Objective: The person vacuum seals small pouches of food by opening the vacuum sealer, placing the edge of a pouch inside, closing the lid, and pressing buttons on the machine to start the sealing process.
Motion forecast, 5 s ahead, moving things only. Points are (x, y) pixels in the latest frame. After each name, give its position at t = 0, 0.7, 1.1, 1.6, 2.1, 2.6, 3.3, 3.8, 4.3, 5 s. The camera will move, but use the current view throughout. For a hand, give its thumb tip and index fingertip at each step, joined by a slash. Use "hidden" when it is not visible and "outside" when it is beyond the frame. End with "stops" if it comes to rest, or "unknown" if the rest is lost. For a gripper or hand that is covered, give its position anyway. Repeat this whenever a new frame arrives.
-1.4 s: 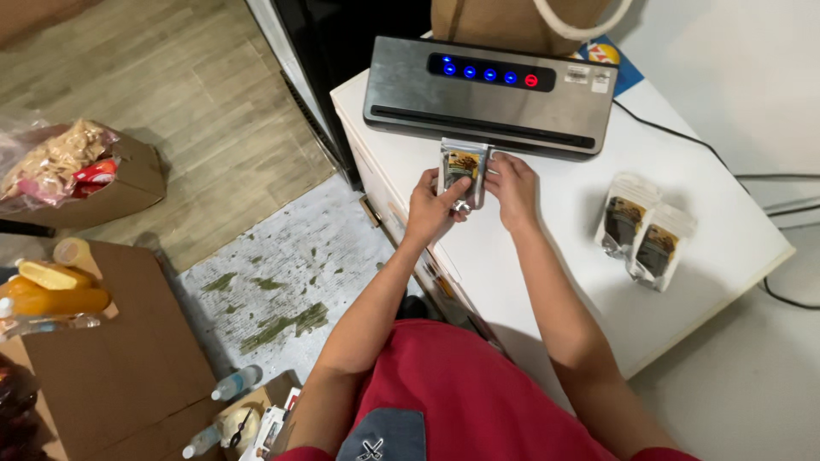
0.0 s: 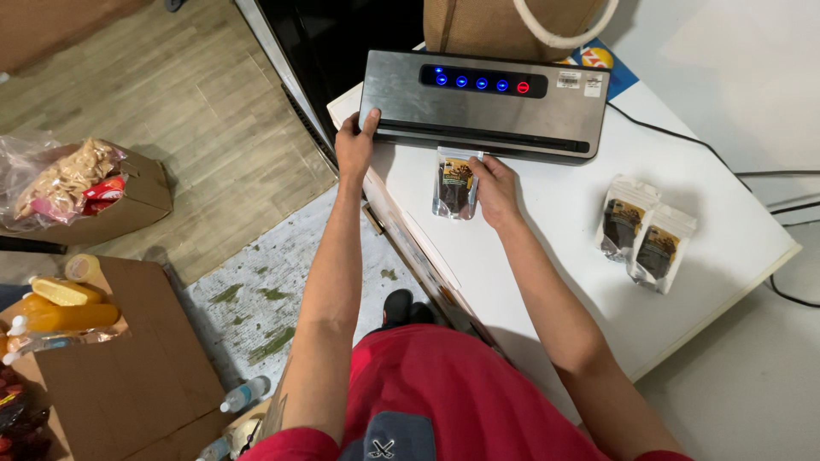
right hand: (470, 159)/(468, 159) (473, 155)/(471, 157) (473, 155)/(471, 156) (475, 157)/(474, 157) (479, 129)/(476, 113) (483, 113)/(485, 89) (538, 149)/(600, 145) (537, 147)/(600, 145) (540, 147)/(599, 144) (544, 148)/(600, 147)

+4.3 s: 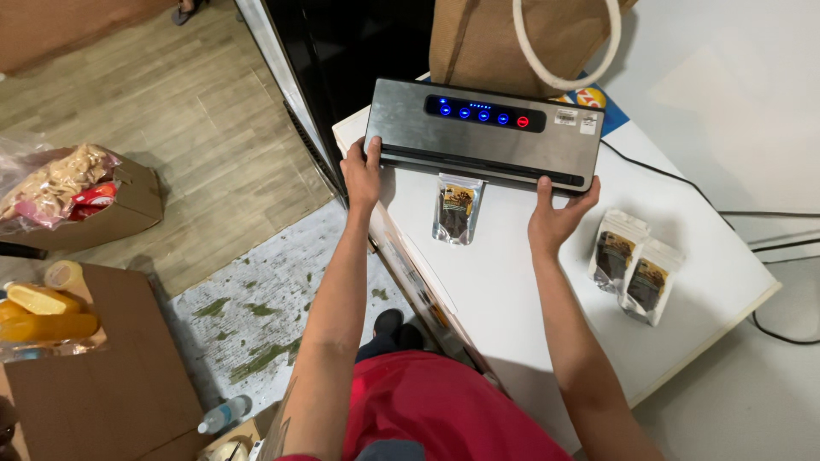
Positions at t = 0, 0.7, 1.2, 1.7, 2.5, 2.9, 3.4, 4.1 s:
right hand: (540, 180)/(597, 179) (544, 181)/(597, 182) (544, 181)/(598, 183) (542, 181)/(596, 182) (565, 183)/(597, 183) (565, 183)/(597, 182) (572, 179)/(604, 185) (572, 179)/(600, 183)

